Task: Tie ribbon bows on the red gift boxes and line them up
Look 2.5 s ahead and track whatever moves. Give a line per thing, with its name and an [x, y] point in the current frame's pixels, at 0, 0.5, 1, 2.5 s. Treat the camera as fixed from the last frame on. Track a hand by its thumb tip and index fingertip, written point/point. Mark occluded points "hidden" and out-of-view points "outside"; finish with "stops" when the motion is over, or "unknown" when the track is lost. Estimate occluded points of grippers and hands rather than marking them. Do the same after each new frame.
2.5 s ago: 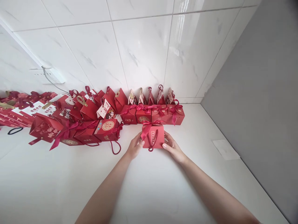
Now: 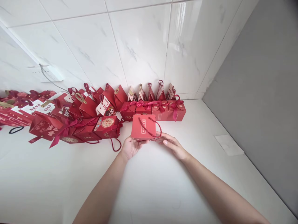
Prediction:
red gift box with ribbon bow and cord handle: [143, 128] [155, 136] [152, 142] [148, 148]
left hand: [137, 135]/[145, 132] [142, 139]/[145, 132] [130, 132]/[133, 131] [157, 156]/[153, 135]
right hand: [163, 141]/[156, 133] [168, 133]/[159, 129] [168, 144]/[163, 136] [179, 140]/[178, 141]

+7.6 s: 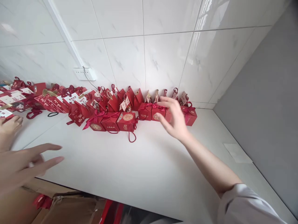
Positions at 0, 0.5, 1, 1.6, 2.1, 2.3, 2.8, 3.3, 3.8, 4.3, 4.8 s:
red gift box with ribbon bow and gold characters: [189, 116] [189, 116] [189, 116] [189, 117] [185, 140] [185, 138] [182, 139] [175, 134] [175, 136] [170, 137] [170, 138]

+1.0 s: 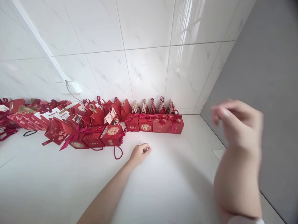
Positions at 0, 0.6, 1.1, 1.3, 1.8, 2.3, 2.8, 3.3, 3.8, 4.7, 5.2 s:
red gift box with ribbon bow and gold characters: [176, 124] [175, 128] [170, 157] [169, 156] [166, 156] [159, 150] [161, 151] [154, 153] [155, 155] stops
left hand: [152, 148]/[150, 152] [152, 151]/[151, 154] [143, 144]/[145, 142] [153, 151]/[152, 143] [152, 157]/[152, 160] [155, 155]/[156, 145] [153, 157]/[154, 156] [147, 149]/[147, 158] [148, 151]/[149, 158] [154, 154]/[148, 160] [155, 155]/[149, 161]

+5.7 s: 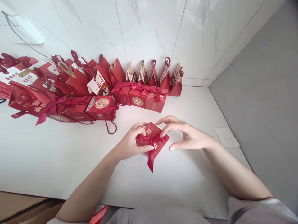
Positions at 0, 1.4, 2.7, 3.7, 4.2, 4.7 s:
red gift box with ribbon bow and gold characters: [153, 140] [153, 142] [153, 142] [157, 145] [153, 145] [152, 143]
left hand: [153, 147]/[152, 138] [152, 139]/[152, 141] [146, 149]/[138, 159] [145, 136]/[150, 133] [148, 138]/[141, 144] [144, 137]/[141, 142]
right hand: [167, 148]/[162, 138] [173, 143]/[176, 139] [162, 137]/[166, 143] [163, 137]/[165, 145] [163, 142]/[168, 147] [162, 141]/[166, 146]

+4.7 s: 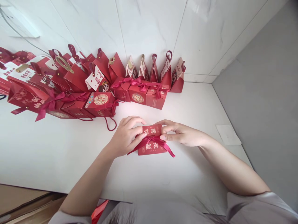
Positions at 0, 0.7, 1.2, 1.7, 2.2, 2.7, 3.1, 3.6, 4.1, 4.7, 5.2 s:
red gift box with ribbon bow and gold characters: [152, 139] [151, 141] [149, 139] [148, 139] [145, 138] [146, 138] [147, 137] [148, 133] [149, 133] [148, 133] [144, 132]
left hand: [143, 133]/[140, 138] [144, 137]/[137, 143] [143, 134]/[140, 141] [143, 133]/[139, 141] [141, 128]/[136, 133] [148, 134]/[146, 128] [147, 135]/[146, 134] [139, 123]/[141, 120] [141, 130]/[138, 130] [144, 151]/[141, 114] unknown
right hand: [161, 138]/[165, 143] [161, 138]/[165, 143] [162, 137]/[164, 142] [161, 138]/[163, 141] [164, 131]/[156, 127] [161, 151]/[167, 155] [165, 154]/[173, 157] [171, 133]/[171, 135] [160, 132]/[161, 131] [164, 121]/[160, 120] [162, 116]/[161, 119]

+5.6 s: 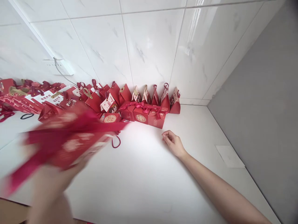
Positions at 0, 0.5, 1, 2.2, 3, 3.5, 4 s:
red gift box with ribbon bow and gold characters: [144, 148] [142, 147] [142, 147] [155, 151] [155, 154] stops
right hand: [163, 135]/[163, 137] [164, 134]/[162, 136] [152, 145]/[153, 148] [158, 143]/[165, 149] [160, 143]/[162, 151] [160, 149]/[165, 153] [161, 145]/[165, 152]

